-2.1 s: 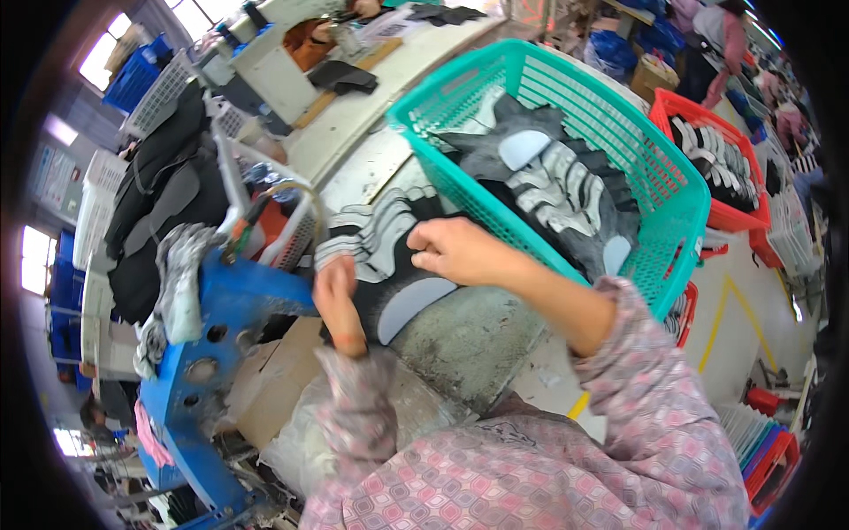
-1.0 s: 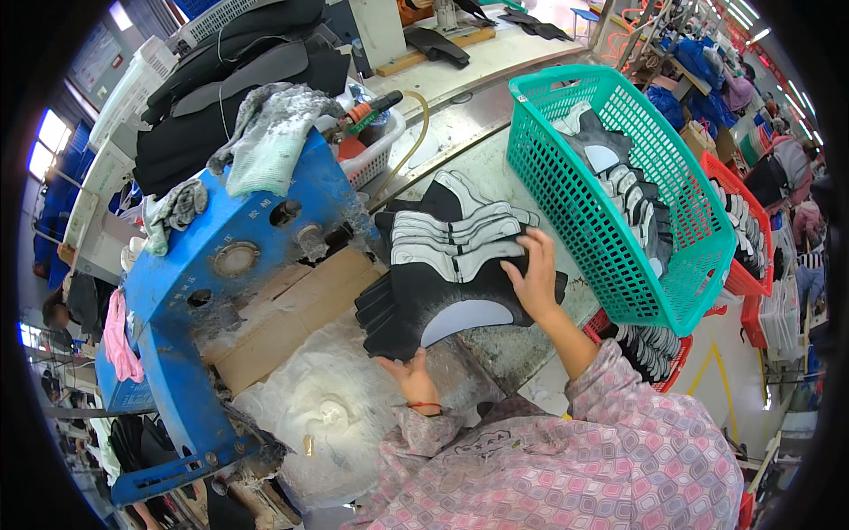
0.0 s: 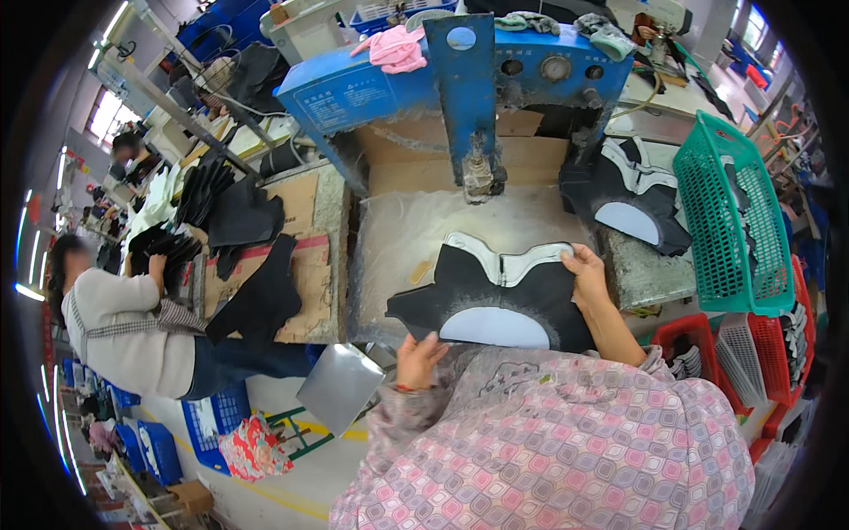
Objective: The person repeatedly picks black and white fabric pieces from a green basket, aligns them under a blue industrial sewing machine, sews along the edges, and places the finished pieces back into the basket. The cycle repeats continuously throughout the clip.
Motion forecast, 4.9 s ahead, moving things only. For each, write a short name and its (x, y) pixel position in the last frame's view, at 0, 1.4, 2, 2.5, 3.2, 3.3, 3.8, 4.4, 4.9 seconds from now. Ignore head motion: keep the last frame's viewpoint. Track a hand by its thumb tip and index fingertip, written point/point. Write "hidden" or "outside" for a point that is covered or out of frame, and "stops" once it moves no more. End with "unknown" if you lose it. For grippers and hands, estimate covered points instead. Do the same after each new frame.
black and white fabric shoe upper: (497, 298) (528, 270) (511, 261) (486, 261) (447, 297) (444, 301) (424, 259) (448, 264) (466, 234)
left hand: (431, 335)/(430, 325) (476, 316)/(480, 306) (457, 314)/(457, 301) (413, 299)/(411, 287) (375, 341)/(371, 328) (369, 341)/(366, 330) (364, 318)/(367, 314) (384, 322)/(386, 319) (399, 295)/(402, 290)
right hand: (561, 254)/(563, 247) (595, 287)/(597, 283) (570, 267)/(570, 265) (555, 274)/(553, 271) (526, 300)/(527, 309) (519, 300)/(522, 312) (500, 276)/(502, 265) (518, 282)/(517, 271) (541, 258)/(538, 245)

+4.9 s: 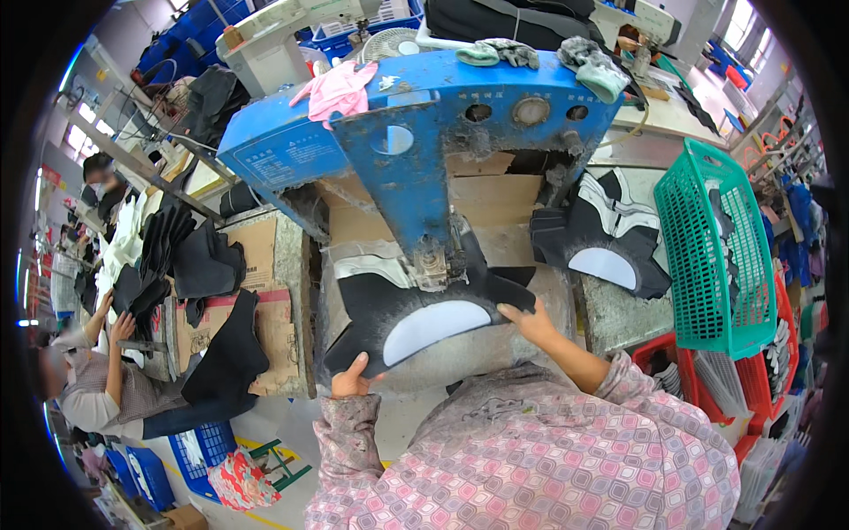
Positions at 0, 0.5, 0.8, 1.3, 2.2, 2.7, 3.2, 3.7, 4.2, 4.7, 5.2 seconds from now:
black and white fabric shoe upper: (427, 299) (457, 294) (466, 283) (498, 291) (406, 300) (444, 297) (466, 301) (545, 319) (506, 315) (518, 314) (537, 337)
left hand: (362, 365)/(365, 356) (389, 363)/(393, 354) (394, 355)/(379, 371) (430, 362)/(422, 372) (351, 369)/(339, 379) (367, 350)/(358, 353) (407, 315)/(428, 298) (481, 323)/(504, 315) (464, 325)/(476, 309) (485, 313)/(489, 300) (496, 330)/(508, 320)
right hand: (507, 324)/(505, 305) (537, 316)/(537, 309) (544, 311)/(544, 300) (567, 320)/(567, 307) (483, 321)/(482, 314) (521, 308)/(514, 295) (567, 340)/(562, 337) (620, 395)/(616, 391) (574, 380)/(561, 374) (571, 383)/(562, 377) (596, 399)/(588, 398)

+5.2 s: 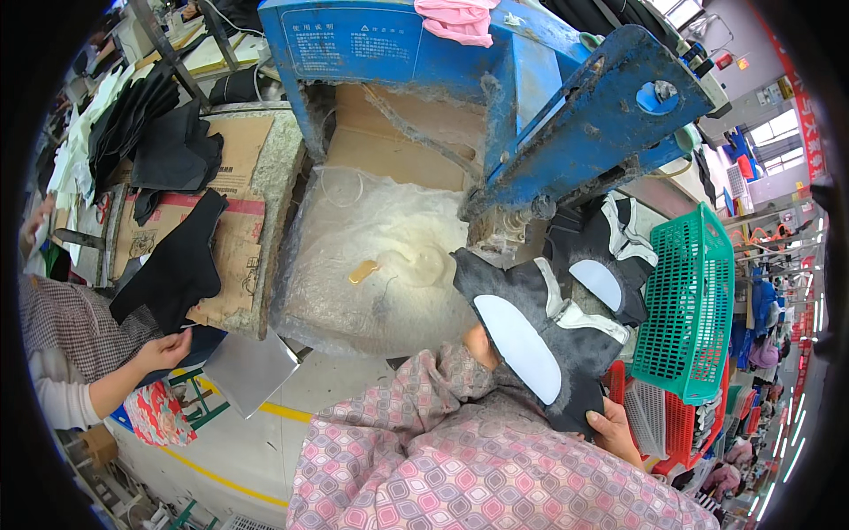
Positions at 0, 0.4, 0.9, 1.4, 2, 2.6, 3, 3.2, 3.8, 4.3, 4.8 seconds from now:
black and white fabric shoe upper: (537, 331) (543, 305) (429, 230) (397, 205) (484, 218) (382, 296) (367, 327) (366, 325) (336, 301) (353, 308) (369, 291)
left hand: (489, 312)/(503, 305) (468, 282)/(488, 277) (338, 228)/(340, 230) (276, 246)/(278, 252) (379, 228)/(393, 225) (323, 365)/(324, 353) (311, 406)/(306, 393) (327, 398)/(328, 386) (306, 386)/(312, 375) (304, 398)/(312, 383) (327, 377)/(332, 359)
right hand: (588, 407)/(577, 403) (590, 381)/(580, 372) (541, 265)/(535, 249) (506, 231)/(499, 220) (566, 225)/(556, 213) (437, 286)/(425, 284) (416, 309)/(403, 310) (420, 298)/(405, 299) (386, 289)/(374, 288) (400, 317)/(389, 309) (423, 299)/(403, 293)

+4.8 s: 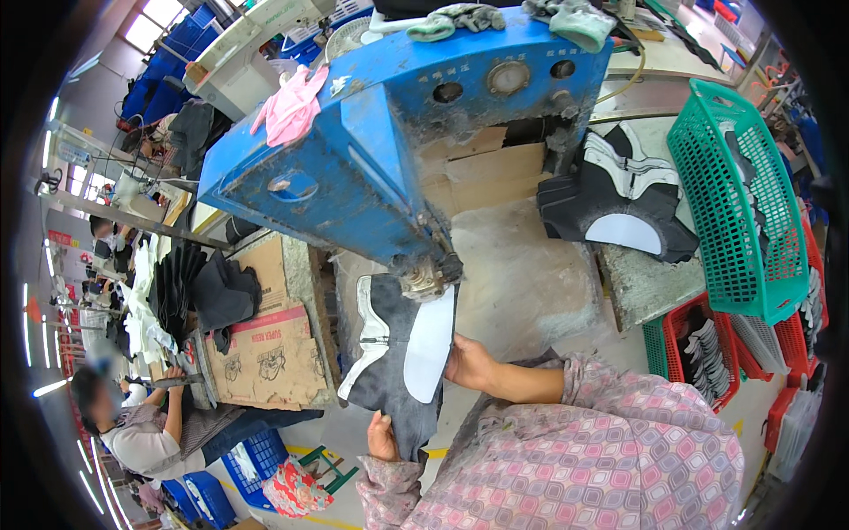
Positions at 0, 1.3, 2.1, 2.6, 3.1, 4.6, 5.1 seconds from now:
black and white fabric shoe upper: (398, 344) (723, 211) (735, 160) (743, 164) stops
black and white fabric shoe upper: (627, 207) (627, 207) (627, 207) (627, 207) (656, 200) (524, 313) (511, 313)
left hand: (384, 424)/(388, 408) (671, 241)/(661, 246) (603, 215)/(620, 223) (548, 259)/(532, 249) (594, 251)/(573, 228) (469, 366)/(484, 365) (460, 374)/(470, 370)
right hand: (445, 334)/(426, 336) (753, 266)/(746, 242) (747, 187)/(744, 181) (713, 225)/(713, 205) (687, 252)/(699, 244) (594, 321)/(603, 305) (584, 314)/(590, 297)

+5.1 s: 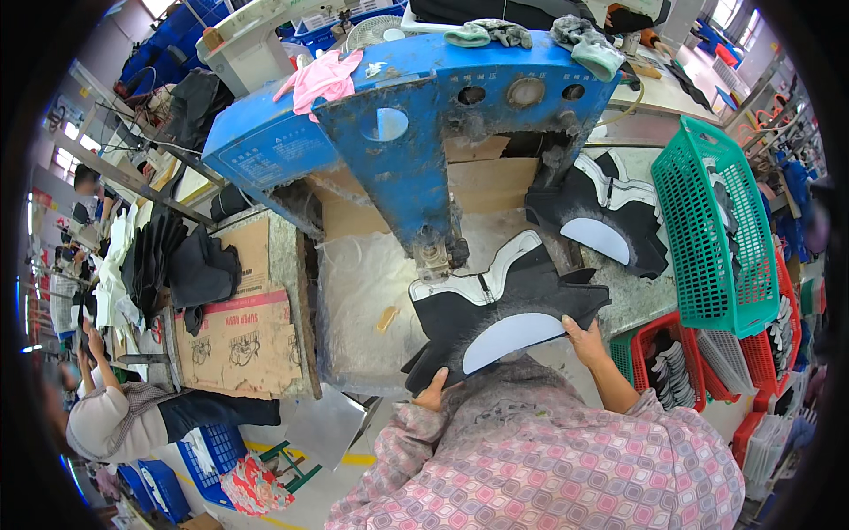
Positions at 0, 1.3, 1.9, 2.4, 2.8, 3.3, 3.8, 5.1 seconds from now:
black and white fabric shoe upper: (503, 307) (420, 353) (415, 323) (392, 338) (422, 330) (455, 280) (466, 301) (520, 309)
left hand: (445, 368)/(453, 365) (359, 417)/(353, 399) (353, 392)/(352, 376) (326, 395)/(325, 377) (353, 387)/(351, 367) (386, 357)/(396, 349) (391, 354)/(396, 345) (442, 357)/(450, 355)
right hand: (566, 318)/(571, 304) (496, 362)/(494, 353) (489, 341)/(491, 322) (481, 357)/(481, 341) (498, 340)/(497, 320) (547, 295)/(551, 289) (545, 311)/(552, 312) (589, 314)/(588, 309)

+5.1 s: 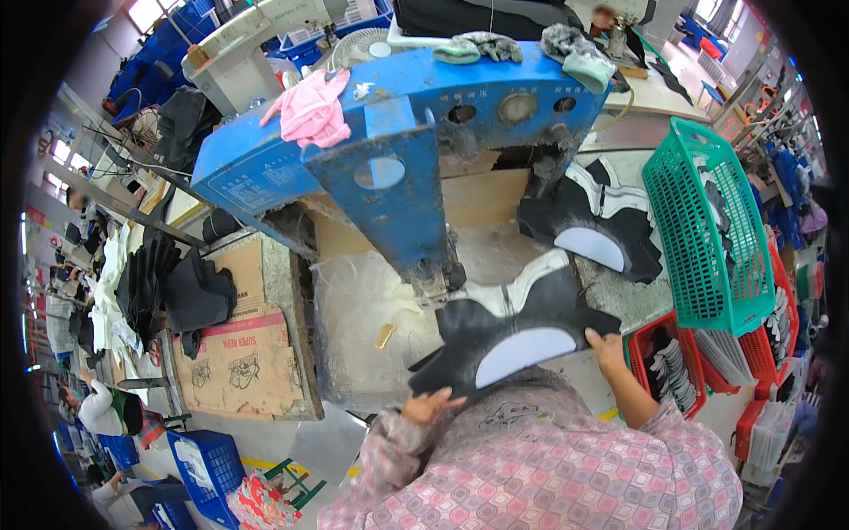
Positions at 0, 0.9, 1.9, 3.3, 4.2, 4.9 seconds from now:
black and white fabric shoe upper: (517, 322) (433, 307) (510, 296) (516, 313) (517, 291) (484, 249)
left hand: (442, 374)/(450, 371) (374, 379)/(378, 380) (429, 360)/(436, 355) (463, 340)/(484, 324) (467, 305)/(482, 289) (333, 306)/(371, 288)
right hand: (586, 323)/(584, 319) (507, 296)/(523, 314) (576, 307)/(577, 301) (605, 370)/(600, 363) (577, 356)/(571, 351) (541, 273)/(551, 262)

